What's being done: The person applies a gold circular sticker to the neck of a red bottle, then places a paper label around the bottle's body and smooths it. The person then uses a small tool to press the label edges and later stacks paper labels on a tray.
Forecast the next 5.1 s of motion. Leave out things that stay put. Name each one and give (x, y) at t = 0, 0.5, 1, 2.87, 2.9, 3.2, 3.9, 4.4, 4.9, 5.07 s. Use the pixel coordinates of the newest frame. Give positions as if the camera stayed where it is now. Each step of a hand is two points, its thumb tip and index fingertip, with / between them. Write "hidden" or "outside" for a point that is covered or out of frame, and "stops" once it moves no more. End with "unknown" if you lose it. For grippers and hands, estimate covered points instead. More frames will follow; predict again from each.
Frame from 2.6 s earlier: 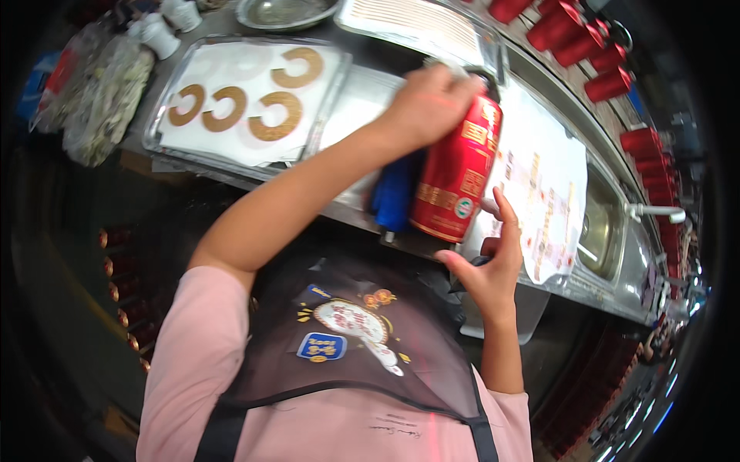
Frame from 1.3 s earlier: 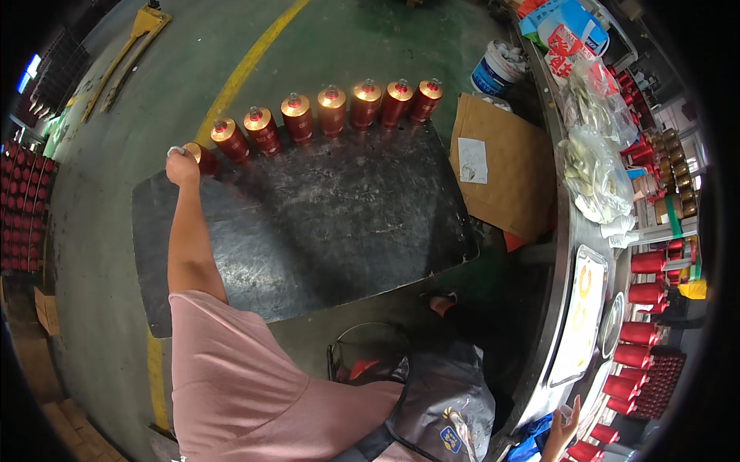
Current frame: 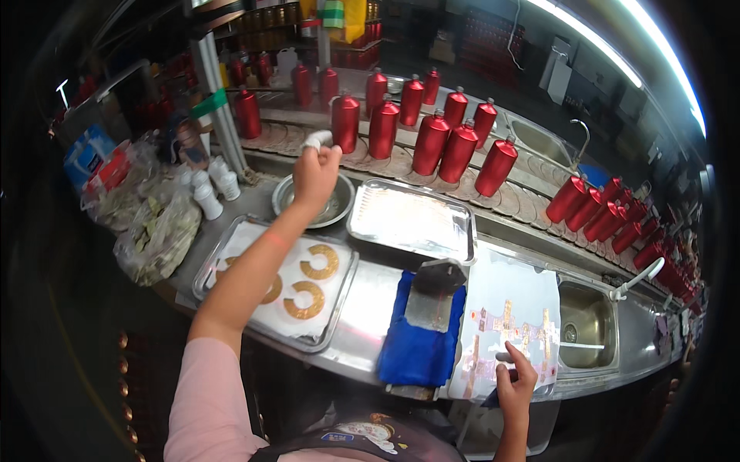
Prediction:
plain red bottle: (345, 124) (355, 132) (344, 144) (469, 246) (463, 252) (357, 285) (330, 286) stops
gold C-shaped sticker: (319, 261) (319, 261) (319, 261) (319, 261) (319, 261) (319, 261) (319, 261) (252, 259) (223, 246) (217, 242)
small dark scraper card: (494, 396) (484, 387) (470, 341) (493, 282) (488, 286) (407, 292) (405, 321) (403, 338) (405, 347) (396, 362)
left hand: (339, 145)/(328, 134) (364, 100)/(348, 101) (336, 107)/(331, 111) (359, 195)/(364, 187) (359, 204)/(366, 199) (362, 299)/(363, 248) (292, 286)/(277, 259) (235, 260)/(215, 245) (210, 243)/(204, 234) (203, 238)/(203, 229)
right hand: (502, 368)/(508, 344) (494, 365)/(503, 346) (477, 314)/(481, 291) (512, 228)/(476, 230) (507, 231)/(471, 232) (392, 255)/(386, 247) (333, 312)/(361, 248) (390, 309)/(411, 269) (393, 311)/(408, 278) (390, 325)/(404, 291)

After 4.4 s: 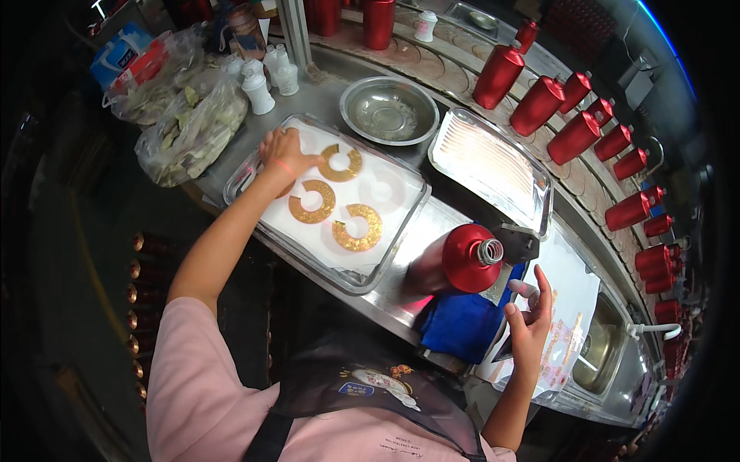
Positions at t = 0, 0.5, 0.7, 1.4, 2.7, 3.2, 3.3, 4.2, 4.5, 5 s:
gold C-shaped sticker: (339, 162) (303, 138) (297, 132) (370, 287) (473, 266) (473, 266) (474, 266) (474, 266) (482, 268) (483, 263)
small dark scraper card: (502, 342) (498, 352) (488, 369) (390, 356) (479, 327) stops
left hand: (320, 162)/(296, 138) (289, 134)/(282, 120) (281, 126)/(283, 114) (356, 284)/(344, 222) (464, 260)/(463, 214) (464, 261)/(465, 216) (464, 261)/(465, 216) (466, 270)/(466, 220) (462, 299)/(456, 236) (463, 302)/(454, 254)
right hand: (505, 307)/(538, 268) (506, 309)/(531, 276) (499, 327)/(526, 294) (398, 300)/(396, 282) (496, 275)/(533, 234) stops

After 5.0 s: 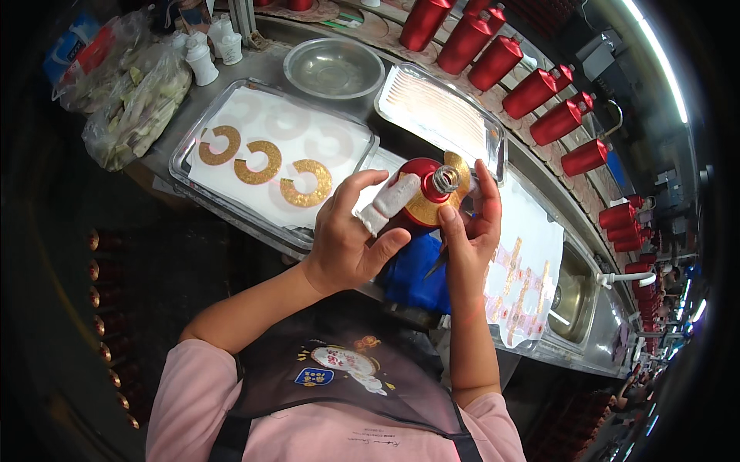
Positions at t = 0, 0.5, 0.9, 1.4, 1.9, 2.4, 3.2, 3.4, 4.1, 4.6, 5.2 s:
plain red bottle: (421, 194) (419, 193) (403, 197) (395, 208) (404, 207) (399, 206) (400, 207) (401, 206) (397, 210) (398, 211) (415, 210)
gold C-shaped sticker: (434, 201) (425, 194) (411, 197) (403, 210) (410, 210) (409, 210) (409, 209) (408, 207) (400, 213) (401, 214) (420, 211)
small dark scraper card: (437, 261) (453, 251) (436, 253) (438, 263) (438, 265) (431, 272) (428, 283) (420, 277) (449, 240) (459, 234) (448, 235)
left hand: (415, 233)/(399, 186) (431, 255)/(427, 206) (418, 233)/(416, 161) (399, 257)/(407, 169) (404, 255)/(421, 162) (409, 221)/(418, 172) (411, 227)/(418, 174) (414, 225)/(419, 174) (400, 255)/(412, 178) (405, 250)/(413, 180) (432, 241)/(424, 179)
right hand: (444, 205)/(480, 163) (462, 195)/(468, 157) (439, 194)/(461, 152) (442, 206)/(466, 160) (446, 213)/(469, 170) (431, 213)/(442, 176) (424, 228)/(432, 194) (422, 218)/(427, 195) (438, 233)/(456, 218) (460, 212)/(472, 200) (438, 248)/(442, 235)

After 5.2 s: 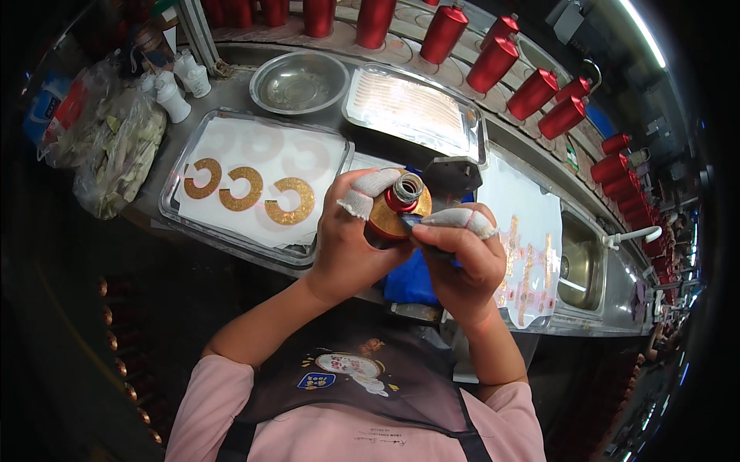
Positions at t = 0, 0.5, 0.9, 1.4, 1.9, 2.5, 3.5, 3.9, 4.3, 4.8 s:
plain red bottle: (393, 210) (402, 197) (395, 207) (395, 206) (395, 207) (390, 206) (384, 213) (377, 223) (381, 222) (386, 197)
gold C-shaped sticker: (397, 211) (406, 198) (398, 205) (400, 208) (400, 209) (389, 207) (384, 218) (377, 229) (382, 226) (395, 189)
small dark scraper card: (425, 231) (421, 222) (426, 230) (427, 234) (423, 238) (415, 240) (438, 177) (395, 172) (415, 166) (399, 223)
left hand: (416, 238)/(394, 179) (429, 225)/(391, 172) (405, 245)/(409, 172) (407, 234)/(393, 168) (417, 241)/(393, 171) (400, 237)/(381, 175) (378, 261)/(388, 159) (360, 269)/(379, 192) (388, 268)/(380, 189) (408, 234)/(372, 182)
right hand: (419, 244)/(417, 232) (418, 243)/(412, 226) (417, 233)/(420, 222) (412, 237)/(416, 224) (408, 242)/(411, 226) (399, 248)/(399, 229) (427, 170)/(428, 159) (382, 164)/(380, 152) (404, 182)/(406, 165) (408, 255)/(397, 238)

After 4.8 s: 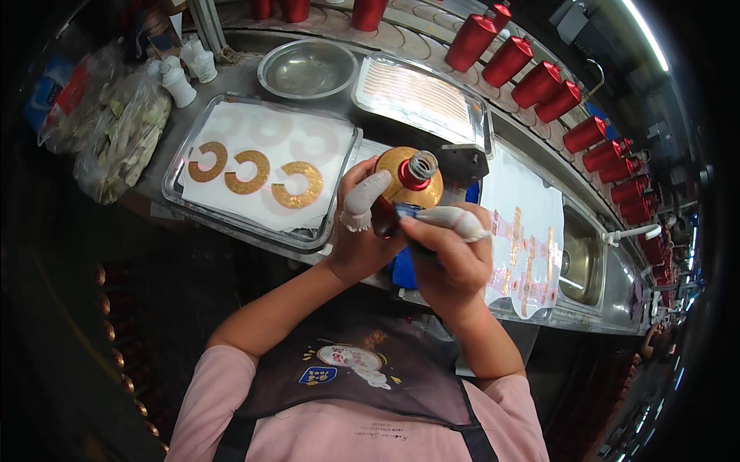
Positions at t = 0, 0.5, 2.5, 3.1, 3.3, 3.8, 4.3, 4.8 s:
plain red bottle: (399, 191) (402, 162) (458, 232) stops
gold C-shaped sticker: (407, 181) (400, 127) (479, 178) hidden hidden hidden hidden hidden
small dark scraper card: (412, 219) (470, 255) (532, 215) (485, 310) (469, 335) (471, 337) stops
left hand: (418, 226)/(385, 176) (426, 200)/(379, 117) (517, 130)/(520, 101) (423, 278)/(419, 241) (414, 276)/(412, 238) (428, 282)/(440, 227) (433, 279)/(415, 209) (429, 279)/(416, 211)
right hand: (418, 250)/(411, 235) (467, 249)/(467, 235) (533, 189)/(539, 147) (464, 292)/(466, 294) (461, 291)/(463, 294) (465, 292)/(467, 294) (476, 300)/(477, 305) (471, 298)/(472, 303)

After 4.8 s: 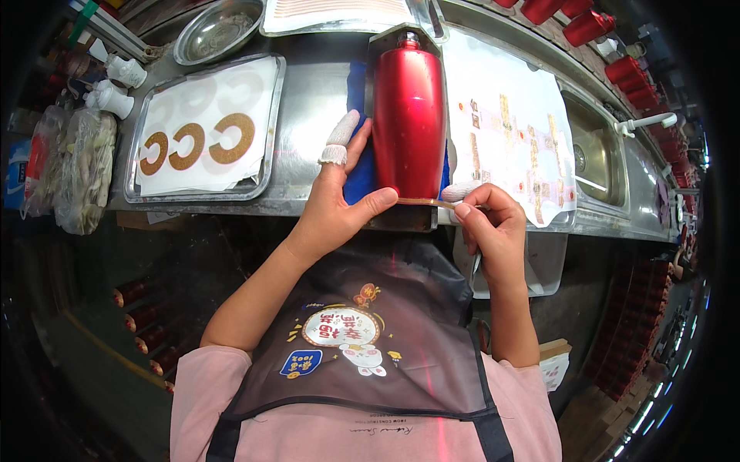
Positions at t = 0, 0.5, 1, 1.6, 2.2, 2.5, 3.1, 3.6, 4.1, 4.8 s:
small dark scraper card: (475, 264) (475, 262) (475, 264) (476, 262) (475, 262) (475, 265) (470, 261) (466, 256) stops
left hand: (392, 192)/(353, 116) (390, 193)/(357, 122) (381, 189)/(354, 121) (390, 194)/(356, 125) (387, 191)/(355, 123) (385, 189)/(357, 123) (390, 210)/(365, 139) (367, 225)/(380, 196) (367, 222)/(396, 196) (358, 228)/(374, 194)
right hand: (460, 206)/(464, 213) (458, 205)/(463, 212) (458, 205)/(463, 213) (460, 205)/(465, 212) (461, 206)/(465, 213) (462, 203)/(464, 213) (457, 202)/(460, 211) (452, 201)/(456, 208) (450, 196)/(454, 204) (449, 195)/(453, 203)

